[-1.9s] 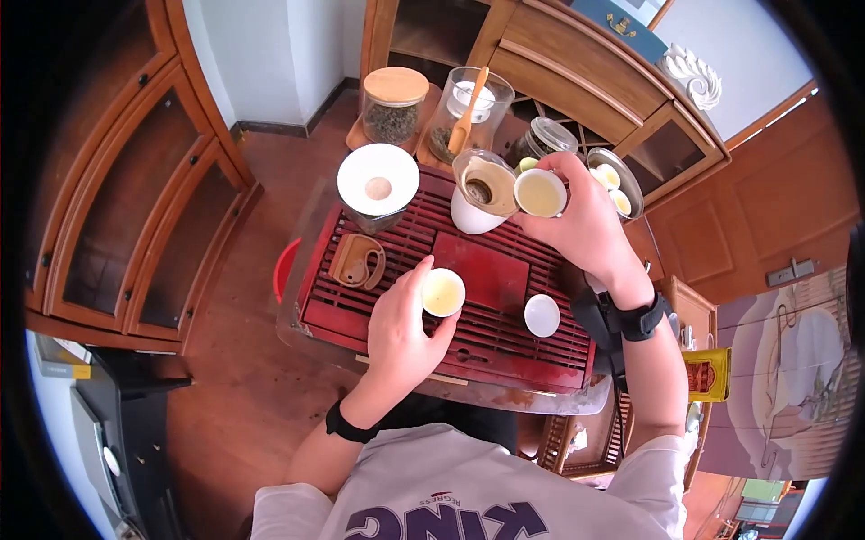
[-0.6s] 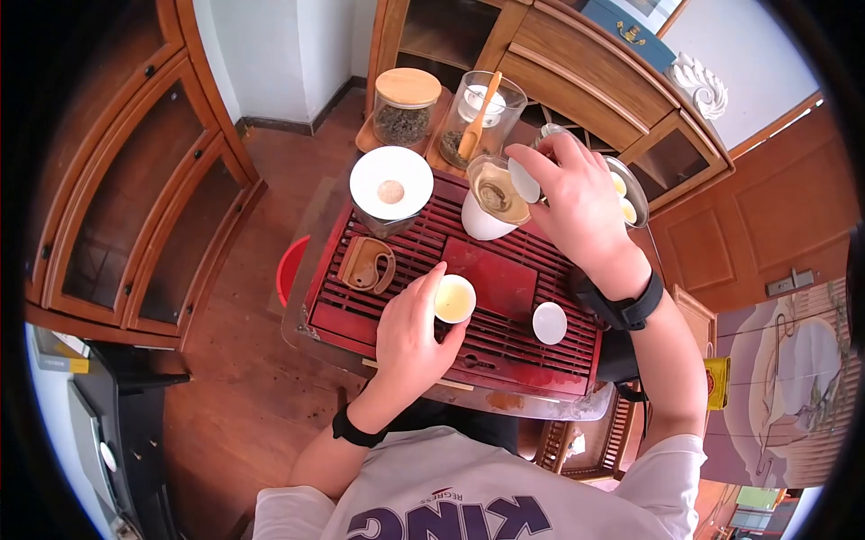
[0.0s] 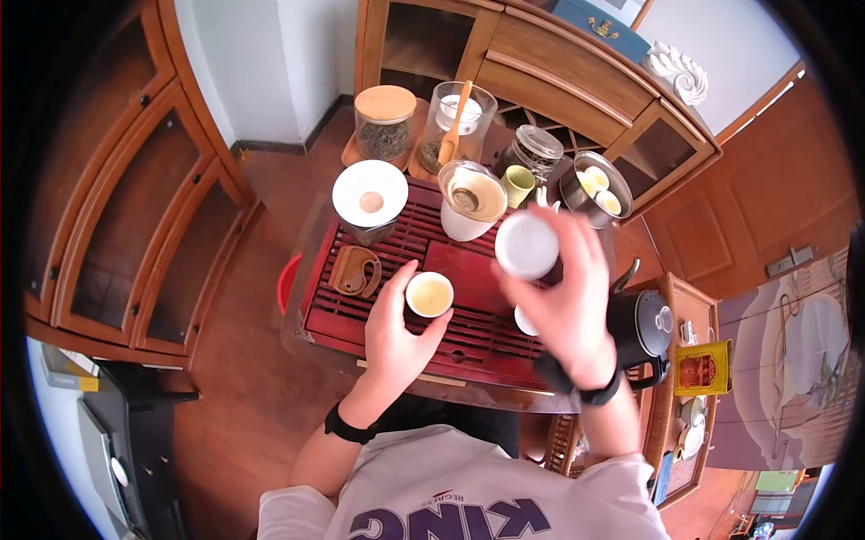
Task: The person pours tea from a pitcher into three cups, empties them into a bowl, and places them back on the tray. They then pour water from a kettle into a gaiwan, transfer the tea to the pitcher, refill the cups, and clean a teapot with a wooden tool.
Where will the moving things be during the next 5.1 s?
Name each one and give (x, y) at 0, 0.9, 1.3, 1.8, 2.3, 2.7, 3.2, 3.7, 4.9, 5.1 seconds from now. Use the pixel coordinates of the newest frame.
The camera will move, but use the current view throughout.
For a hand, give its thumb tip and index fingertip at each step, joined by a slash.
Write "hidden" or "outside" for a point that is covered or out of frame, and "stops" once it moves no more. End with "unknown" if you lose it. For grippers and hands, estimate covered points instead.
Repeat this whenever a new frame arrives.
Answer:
small teacup, white inside: (428, 296) (473, 179) (489, 177) (504, 200) (408, 290) (421, 296) (434, 297) (431, 294) (426, 290) (423, 293)
small teacup, white inside: (527, 247) (460, 352) (461, 354) (459, 354) (452, 306) (464, 327) (465, 328) (463, 327) (471, 304) (471, 304)
small teacup, white inside: (524, 320) (524, 320) (524, 320) (524, 320) (524, 320) (524, 320) (528, 314) (506, 327) stops
left hand: (440, 309)/(411, 260) (469, 202)/(477, 145) (463, 181)/(510, 146) (480, 211)/(534, 190) (415, 310)/(411, 251) (424, 317)/(428, 267) (447, 351)/(440, 276) (459, 340)/(443, 274) (459, 331)/(456, 279) (448, 328)/(449, 279)
right hand: (507, 265)/(531, 211) (460, 370)/(485, 329) (461, 371)/(486, 330) (462, 370)/(485, 331) (459, 330)/(484, 279) (479, 363)/(503, 323) (514, 340)/(544, 300) (497, 347)/(526, 306) (492, 343)/(532, 298) (492, 345)/(535, 298)

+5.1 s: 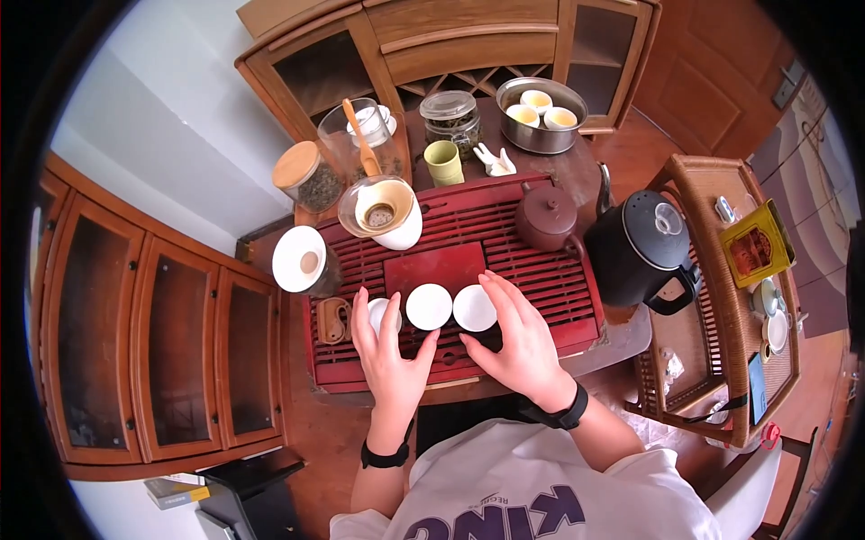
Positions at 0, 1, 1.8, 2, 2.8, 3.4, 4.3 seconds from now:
left hand: (431, 334)/(396, 295) (405, 330)/(382, 297) (406, 330)/(387, 299) (407, 331)/(389, 299) (409, 342)/(379, 301) (409, 350)/(360, 306) (414, 344)/(368, 304)
right hand: (471, 337)/(483, 274) (477, 334)/(487, 271) (478, 333)/(485, 273) (478, 333)/(484, 274) (428, 87)/(405, 23) (365, 115)/(349, 87) (390, 145)/(343, 129)

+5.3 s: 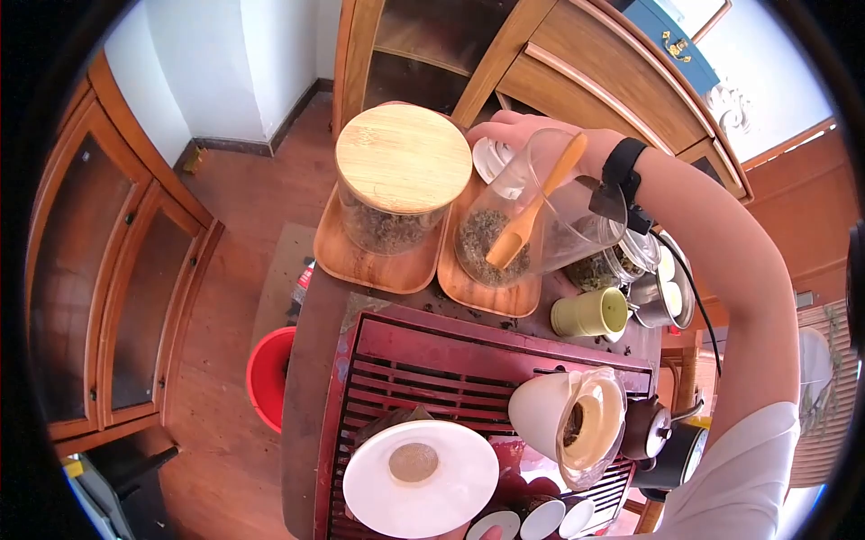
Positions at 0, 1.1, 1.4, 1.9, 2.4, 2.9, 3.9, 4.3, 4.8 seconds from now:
white porcelain gaiwan bowl: (504, 166) (506, 163) (507, 158) (579, 119) (778, 243) (642, 539) (631, 538) (621, 523) (621, 522)
white painted gaiwan lid: (511, 158) (513, 154) (513, 149) (586, 109) (783, 222) (649, 527) (633, 532) (622, 517) (624, 515)
white porcelain saucer: (489, 163) (493, 167) (494, 162) (563, 124) (750, 234) (628, 535) (618, 539) (608, 527) hidden
left hand: outside/(493, 520) outside/(495, 522) (510, 539)/(495, 522) outside/(497, 522) outside/(496, 525) (489, 535)/(514, 533) outside outside (599, 532)/(629, 528)
right hand: (518, 209)/(473, 151) (519, 209)/(474, 145) (522, 204)/(475, 140) (597, 163)/(555, 93) (767, 296)/(765, 179) outside/(641, 525) outside/(644, 530) (617, 528)/(637, 513) (620, 524)/(637, 514)

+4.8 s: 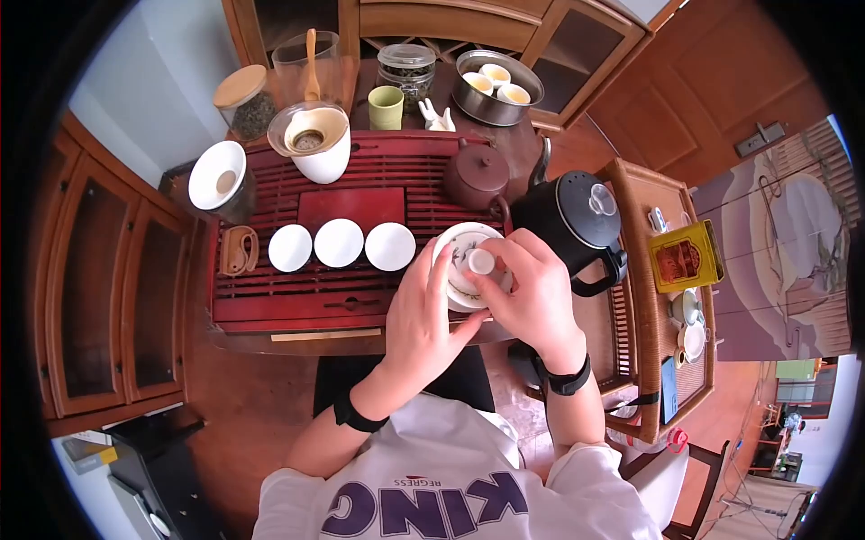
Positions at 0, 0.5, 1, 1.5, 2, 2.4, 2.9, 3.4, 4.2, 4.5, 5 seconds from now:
white painted gaiwan lid: (477, 263) (508, 235) (472, 270) (495, 254) (472, 271) (479, 255) (479, 269) (479, 257) (476, 258) (491, 251) (475, 269)
right hand: (474, 274)/(486, 252) (514, 237)/(523, 222) (472, 279)/(477, 254) (501, 261)/(508, 238) (472, 276)/(476, 246) (483, 266)/(489, 240) (485, 278)/(490, 251) (481, 267)/(485, 243) (473, 268)/(480, 242) (492, 258)/(498, 237) (473, 278)/(480, 249)

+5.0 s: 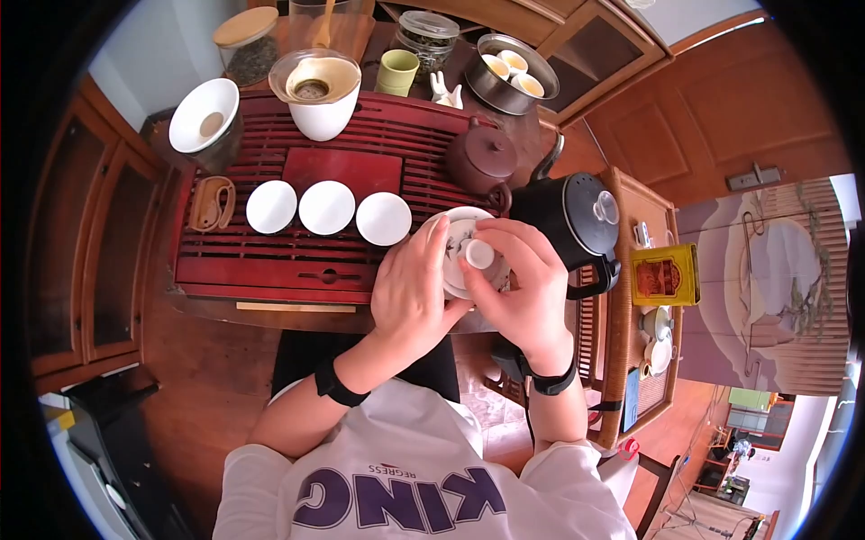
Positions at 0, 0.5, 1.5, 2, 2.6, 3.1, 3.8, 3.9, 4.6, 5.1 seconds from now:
white porcelain gaiwan bowl: (469, 252) (467, 252) (471, 259) (469, 259) (462, 267) stops
white painted gaiwan lid: (474, 256) (491, 242) (480, 258) (477, 256) (474, 278) (495, 258) (476, 269) (487, 261) (475, 270) (503, 257)
left hand: (469, 287)/(439, 219) (469, 287)/(431, 213) (472, 292)/(443, 208) (480, 294)/(431, 204) (477, 301)/(425, 215) (479, 303)/(420, 217) (476, 301)/(434, 220) stops
right hand: (470, 266)/(483, 237) (488, 252)/(500, 228) (475, 269)/(489, 241) (473, 265)/(486, 239) (472, 293)/(482, 258) (492, 269)/(505, 243) (476, 284)/(487, 252) (487, 272)/(501, 244) (475, 283)/(484, 249) (508, 262)/(524, 236)

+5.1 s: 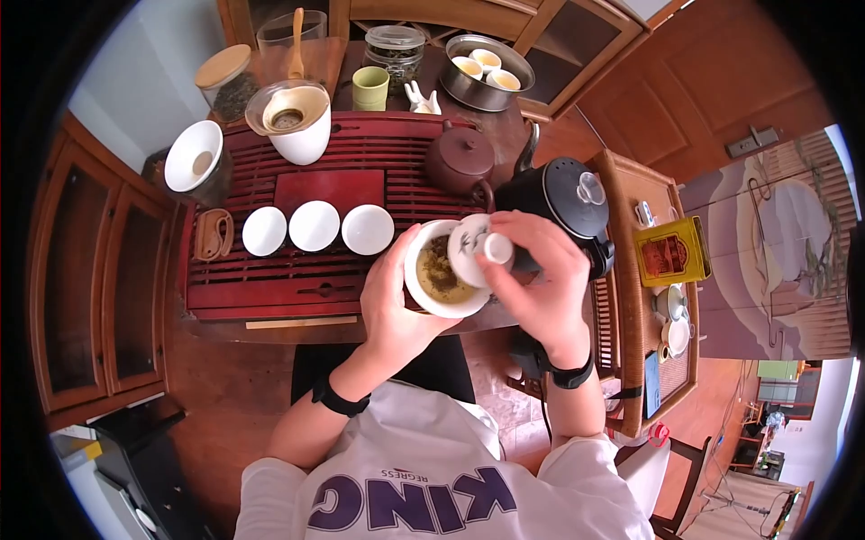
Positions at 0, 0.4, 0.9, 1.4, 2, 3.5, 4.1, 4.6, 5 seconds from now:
white porcelain gaiwan bowl: (447, 269) (445, 270) (447, 272) (445, 273) (447, 273) (460, 239) (401, 223) (291, 210) (281, 213)
white painted gaiwan lid: (482, 251) (454, 270) (454, 275) (455, 276) (455, 276) (468, 236) (405, 219) (293, 205) (281, 209)
left hand: (463, 302)/(416, 226) (467, 304)/(420, 226) (471, 314)/(422, 233) (463, 309)/(419, 226) (462, 318)/(423, 227) (301, 272)/(206, 200) (288, 253)/(219, 195) stops
right hand: (489, 256)/(500, 227) (452, 281)/(457, 250) (438, 357)/(466, 234) (430, 335)/(448, 244) (430, 335)/(452, 259) (437, 282)/(450, 222) (396, 271)/(377, 208) (313, 256)/(263, 206) (305, 255)/(252, 211)

